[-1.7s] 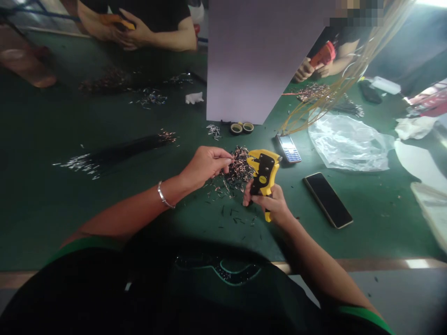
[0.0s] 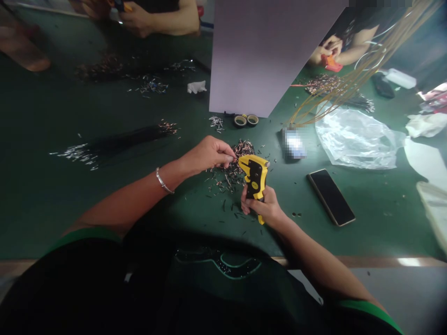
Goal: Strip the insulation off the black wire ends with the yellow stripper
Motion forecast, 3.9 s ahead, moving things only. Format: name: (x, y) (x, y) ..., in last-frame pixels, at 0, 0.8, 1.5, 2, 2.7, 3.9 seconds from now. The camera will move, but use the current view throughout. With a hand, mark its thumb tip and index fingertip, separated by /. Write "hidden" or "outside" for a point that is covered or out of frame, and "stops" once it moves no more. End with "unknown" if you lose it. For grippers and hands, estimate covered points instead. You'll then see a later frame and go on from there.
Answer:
yellow and black wire stripper: (255, 180) (261, 174) (274, 167) (279, 169) (275, 168) (263, 171)
short black wire: (235, 158) (232, 156) (237, 160) (246, 184) (242, 182) (234, 157)
left hand: (232, 160)/(237, 161) (232, 158)/(232, 160) (232, 161)/(236, 168) (241, 182)/(240, 192) (238, 180)/(238, 190) (229, 157)/(231, 166)
right hand: (243, 202)/(246, 196) (247, 197)/(250, 190) (255, 188)/(256, 177) (257, 188)/(260, 179) (255, 188)/(257, 181) (247, 192)/(247, 179)

